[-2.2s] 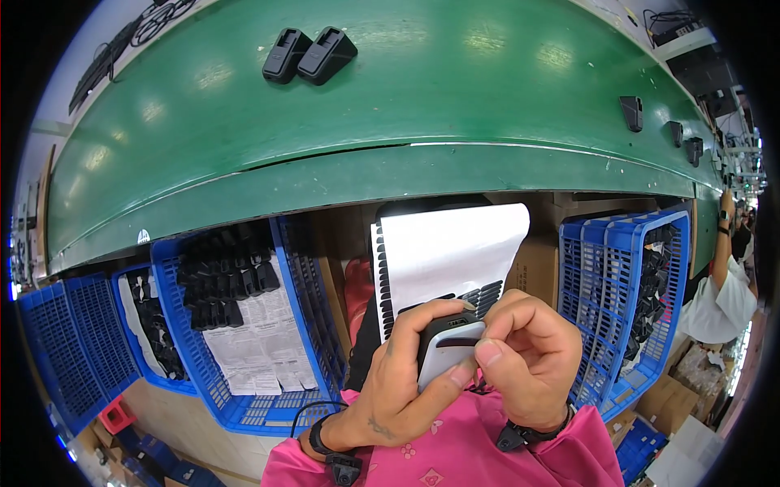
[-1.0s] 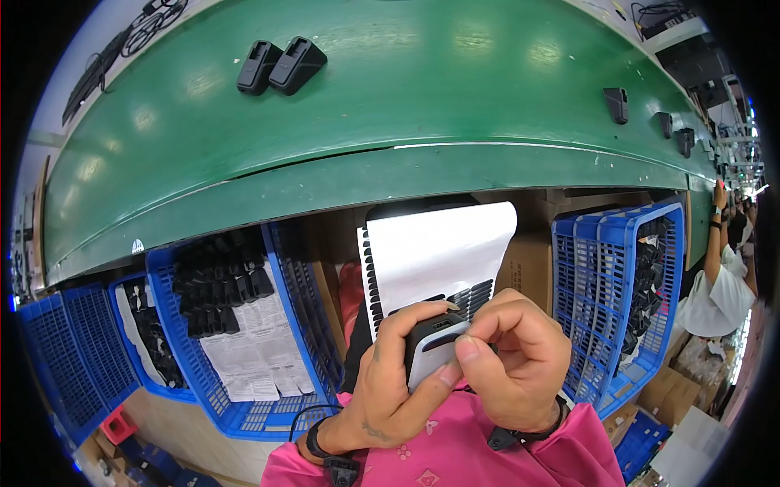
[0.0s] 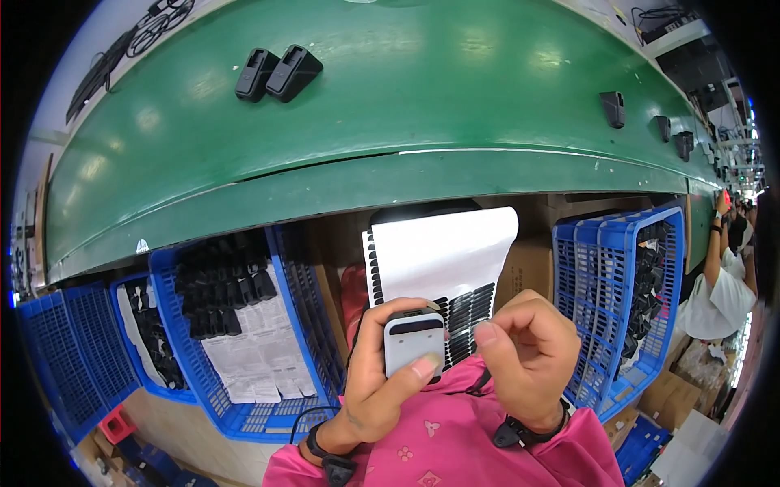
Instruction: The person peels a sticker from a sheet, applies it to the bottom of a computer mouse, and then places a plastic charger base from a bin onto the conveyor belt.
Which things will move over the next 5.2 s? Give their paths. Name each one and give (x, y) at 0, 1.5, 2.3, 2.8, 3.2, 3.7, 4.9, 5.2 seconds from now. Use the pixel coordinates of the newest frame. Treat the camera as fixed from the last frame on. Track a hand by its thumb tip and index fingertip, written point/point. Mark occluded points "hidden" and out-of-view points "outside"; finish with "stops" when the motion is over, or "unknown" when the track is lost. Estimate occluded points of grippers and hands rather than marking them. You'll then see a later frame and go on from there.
black charger base with grey underside: (414, 345) (246, 318) hidden hidden hidden hidden (258, 316) (258, 316)
black charger base with grey underside: (256, 75) (256, 75) (382, 44) (504, 28) (338, 262) (360, 299) (449, 357) (416, 382)
black charger base with grey underside: (294, 73) (294, 73) (407, 61) (522, 42) (488, 42) stops
black strip sticker: hidden hidden hidden hidden hidden hidden (456, 360) (473, 334)
white sheet of black stickers: (436, 274) (436, 283) (428, 289) (426, 288) (430, 287) (433, 280) (436, 274) (436, 274)
left hand: (430, 363)/(420, 303) (254, 318)/(239, 325) (424, 72)/(400, 39) (555, 61)/(529, 28) (373, 268)/(365, 232) (344, 308)/(343, 261) (463, 376)/(453, 317) (443, 392)/(443, 346)
right hand: (478, 330)/(492, 331) (492, 280)/(495, 290) (482, 307)/(492, 291) (472, 304)/(489, 280) (452, 316)/(467, 288) (417, 313)/(429, 299) (484, 365)/(490, 355) (492, 346)/(499, 337)

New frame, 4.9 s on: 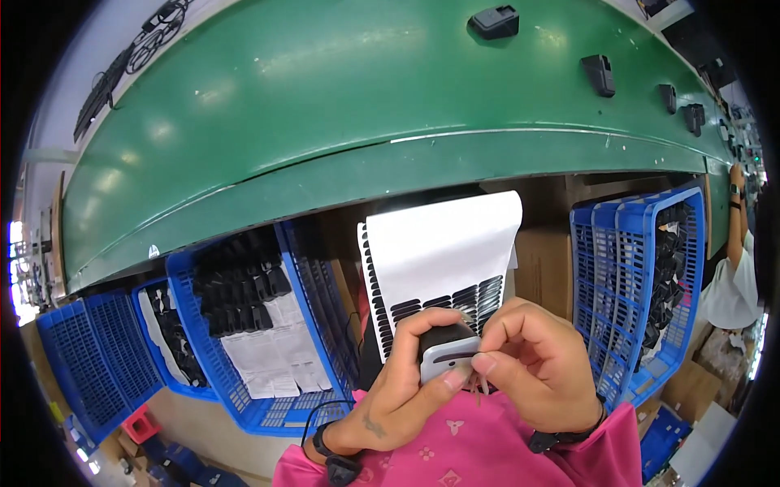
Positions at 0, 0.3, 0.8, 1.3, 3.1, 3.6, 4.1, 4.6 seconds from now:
black charger base with grey underside: (447, 353) (411, 379) (433, 360) (439, 358) (461, 350) (461, 351) (462, 353) (451, 351)
black strip sticker: (455, 357) (473, 329) (473, 316) (554, 290) (461, 352) (461, 352) (462, 352) (491, 326)
left hand: (463, 374)/(453, 311) (441, 389)/(441, 341) (458, 390)/(457, 319) (457, 366)/(454, 327) (480, 374)/(474, 314) (479, 373)/(473, 316) (482, 373)/(472, 317) (474, 372)/(462, 314)
right hand: (484, 362)/(490, 352) (494, 342)/(501, 332) (502, 325)/(505, 312) (568, 301)/(569, 305) (480, 355)/(494, 343) (475, 357)/(492, 344) (476, 352)/(493, 341) (489, 345)/(508, 332)

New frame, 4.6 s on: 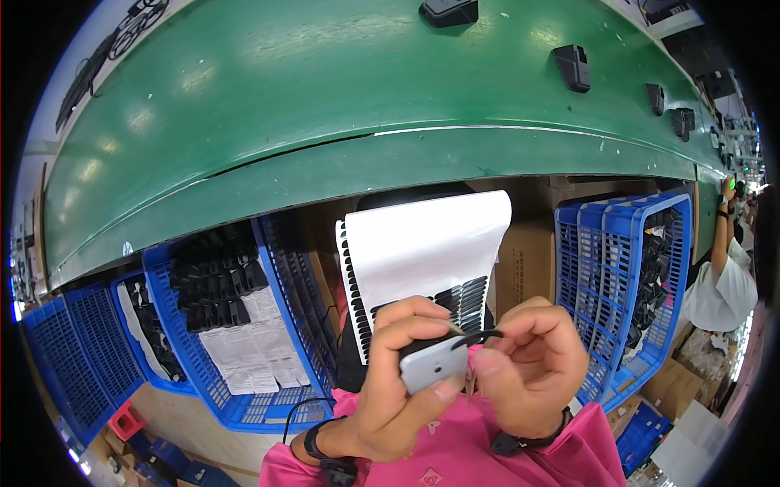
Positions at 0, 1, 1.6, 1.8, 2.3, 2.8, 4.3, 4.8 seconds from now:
black charger base with grey underside: (434, 362) (446, 362) (446, 363) (447, 363) (445, 363) (442, 358) (422, 355) (409, 386)
black strip sticker: (477, 337) (448, 362) (448, 362) (448, 362) (445, 361) (442, 360) (420, 336) (372, 337)
left hand: (458, 383)/(447, 323) (460, 382)/(454, 325) (463, 381)/(459, 324) (463, 383)/(458, 326) (457, 384)/(457, 325) (442, 377)/(454, 324) (378, 366)/(421, 301) (415, 399)/(415, 343)
right hand: (474, 357)/(495, 344) (469, 364)/(482, 355) (470, 365)/(484, 355) (469, 366)/(482, 358) (463, 365)/(479, 356) (460, 356)/(477, 349) (478, 332)/(473, 330) (432, 393)/(431, 369)

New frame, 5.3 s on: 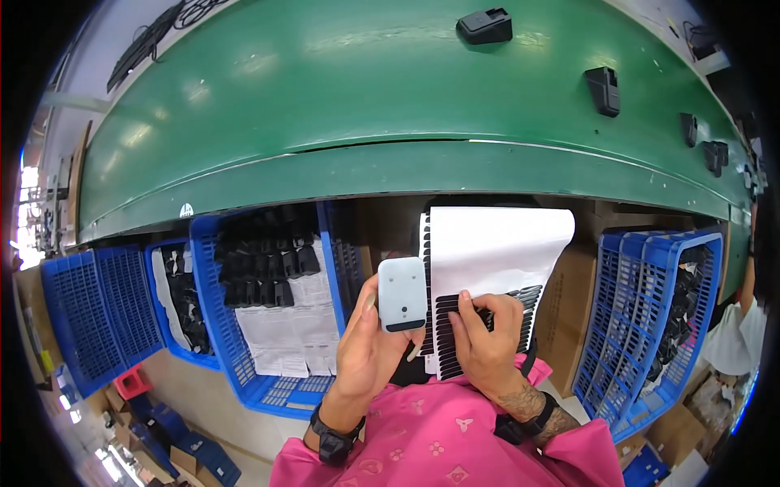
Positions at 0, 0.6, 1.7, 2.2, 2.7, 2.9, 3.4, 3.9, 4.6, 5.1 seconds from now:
black charger base with grey underside: (402, 293) (408, 359) (423, 338) (490, 354) (498, 354) (497, 353) (499, 353) (495, 351) (494, 346) (481, 343)
black strip sticker: hidden (468, 332) hidden (501, 353) (506, 351) (505, 349) (506, 349) (503, 346) (499, 343) (483, 325)
left hand: (361, 300)/(396, 267) (423, 373)/(425, 321) (427, 359)/(426, 312) (499, 369)/(498, 308) (507, 371)/(507, 315) (508, 371)/(506, 314) (510, 373)/(507, 316) (505, 370)/(505, 315) (503, 363)/(503, 311) (486, 351)/(491, 305)
right hand: (463, 316)/(469, 294) (486, 341)/(494, 335) (551, 322)/(554, 323) (522, 359)/(529, 355) (527, 354)/(534, 350) stops

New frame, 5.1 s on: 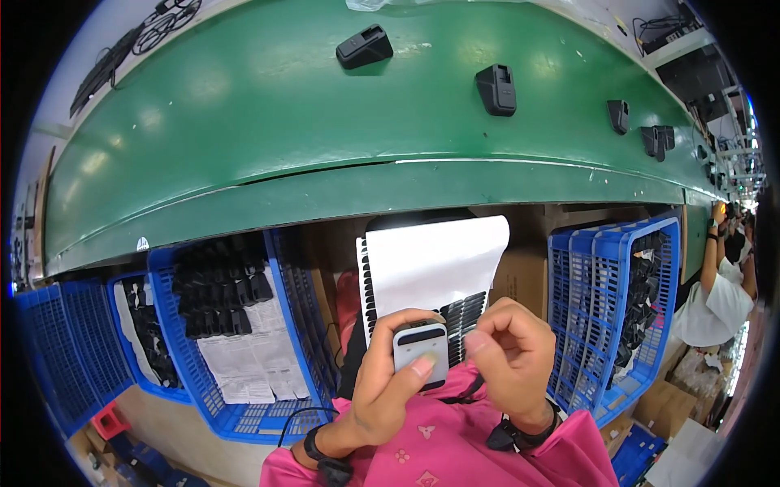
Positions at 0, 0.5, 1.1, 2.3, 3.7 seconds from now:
black charger base with grey underside: (420, 353) (422, 343) (254, 319) hidden hidden
black charger base with grey underside: (364, 47) (364, 47) (364, 47) (278, 235) hidden
white sheet of black stickers: (429, 282) (429, 282) (411, 298) (422, 284) hidden
left hand: (425, 361)/(427, 316) (419, 374)/(414, 304) (269, 320)/(250, 317) (263, 206)/(275, 192) (438, 328)/(439, 274)
right hand: (468, 338)/(478, 342) (443, 316)/(440, 330) (456, 285)/(448, 289) (396, 336)/(403, 307) (482, 318)/(479, 304)

